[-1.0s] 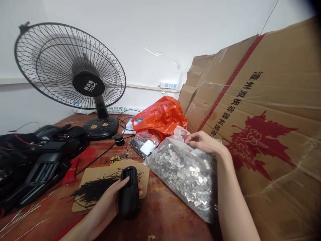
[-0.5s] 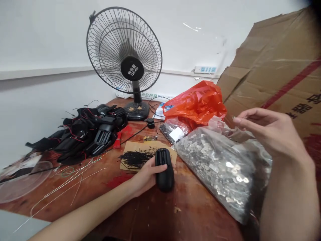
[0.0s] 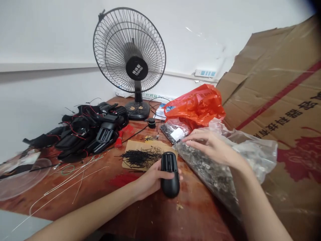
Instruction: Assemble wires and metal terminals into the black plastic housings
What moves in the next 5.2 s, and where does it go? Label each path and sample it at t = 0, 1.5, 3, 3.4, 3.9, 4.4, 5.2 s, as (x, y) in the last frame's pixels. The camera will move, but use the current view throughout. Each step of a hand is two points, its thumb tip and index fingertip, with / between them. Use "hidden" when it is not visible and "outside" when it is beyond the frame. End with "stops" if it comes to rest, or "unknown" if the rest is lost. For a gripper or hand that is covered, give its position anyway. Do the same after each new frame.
small metal terminal plate: (181, 141) (170, 156) (172, 158) stops
left hand: (175, 175)/(175, 165) (170, 160)/(171, 157) (165, 159)/(165, 155) (173, 166)/(173, 157) (174, 165)/(174, 159) (174, 166)/(176, 160) (174, 170)/(175, 160)
right hand: (188, 143)/(182, 142) (176, 161)/(170, 157) (175, 161)/(178, 159) (177, 157)/(176, 153) (177, 157)/(175, 156) (176, 159)/(174, 157) (177, 160)/(176, 160)

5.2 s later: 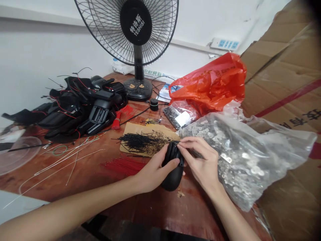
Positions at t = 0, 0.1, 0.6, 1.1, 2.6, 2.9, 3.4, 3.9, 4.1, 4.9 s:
black plastic housing: (173, 167) (173, 167) (173, 167) (168, 171) (167, 167) stops
left hand: (179, 159)/(178, 147) (180, 160)/(179, 148) (179, 161)/(178, 149) (171, 147)/(174, 153) (169, 146)/(168, 149) (168, 145)/(168, 148) (163, 146)/(166, 149) (164, 147)/(168, 150) (164, 147)/(167, 152) (165, 144)/(165, 154)
right hand: (182, 148)/(181, 148) (182, 148)/(182, 147) (183, 149)/(184, 148) (177, 152)/(178, 151) (176, 149)/(169, 144) (176, 149)/(168, 143) stops

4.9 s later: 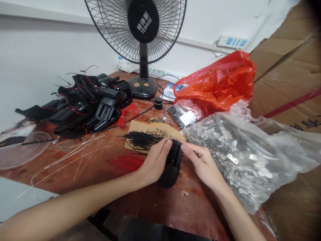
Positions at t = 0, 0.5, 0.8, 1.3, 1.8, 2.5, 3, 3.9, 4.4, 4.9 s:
left hand: (171, 142)/(170, 152) (171, 144)/(171, 151) (171, 144)/(172, 152) (171, 143)/(171, 151) (166, 141)/(174, 146) (173, 142)/(170, 152) (171, 142)/(175, 150) (172, 144)/(174, 150) stops
right hand: (182, 147)/(172, 142) (182, 148)/(173, 143) (182, 147)/(173, 143) (180, 149)/(172, 140) (179, 147)/(174, 139) (179, 147)/(174, 141) (186, 142)/(173, 144) (180, 148)/(174, 138) stops

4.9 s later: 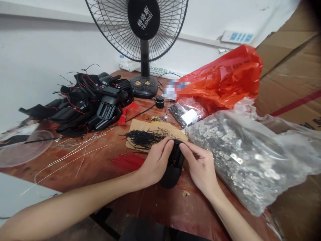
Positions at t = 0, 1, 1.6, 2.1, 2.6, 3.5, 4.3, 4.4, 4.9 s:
black plastic housing: (173, 165) (173, 166) (173, 166) (174, 165) (180, 165) (181, 159) (191, 137) (193, 138) (188, 144)
left hand: (173, 143)/(174, 150) (175, 143)/(175, 149) (174, 143)/(176, 149) (173, 142)/(175, 148) (178, 151)/(182, 144) (174, 142)/(176, 137) (168, 133)/(164, 121) (168, 133)/(161, 120) (171, 140)/(166, 123)
right hand: (181, 147)/(177, 136) (182, 147)/(178, 137) (182, 148)/(178, 138) (182, 147)/(177, 140) (184, 148)/(180, 141) (183, 143)/(181, 134) (197, 137)/(186, 128) (201, 136)/(184, 131) (193, 141)/(177, 144)

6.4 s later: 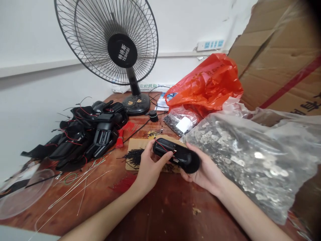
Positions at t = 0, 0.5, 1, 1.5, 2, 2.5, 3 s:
black plastic housing: (177, 155) (177, 155) (178, 154) (176, 153) (169, 142) (107, 111) (105, 119)
left hand: (172, 153)/(163, 144) (168, 148)/(163, 144) (167, 147)/(164, 143) (164, 144)/(162, 144) (156, 147)/(151, 142) (102, 112)/(98, 111) (90, 123)/(99, 112)
right hand: (186, 145)/(176, 151) (187, 145)/(175, 151) (189, 144)/(177, 151) (192, 141)/(175, 152) (191, 142)/(182, 144) (181, 150)/(176, 150) (179, 153)/(174, 154)

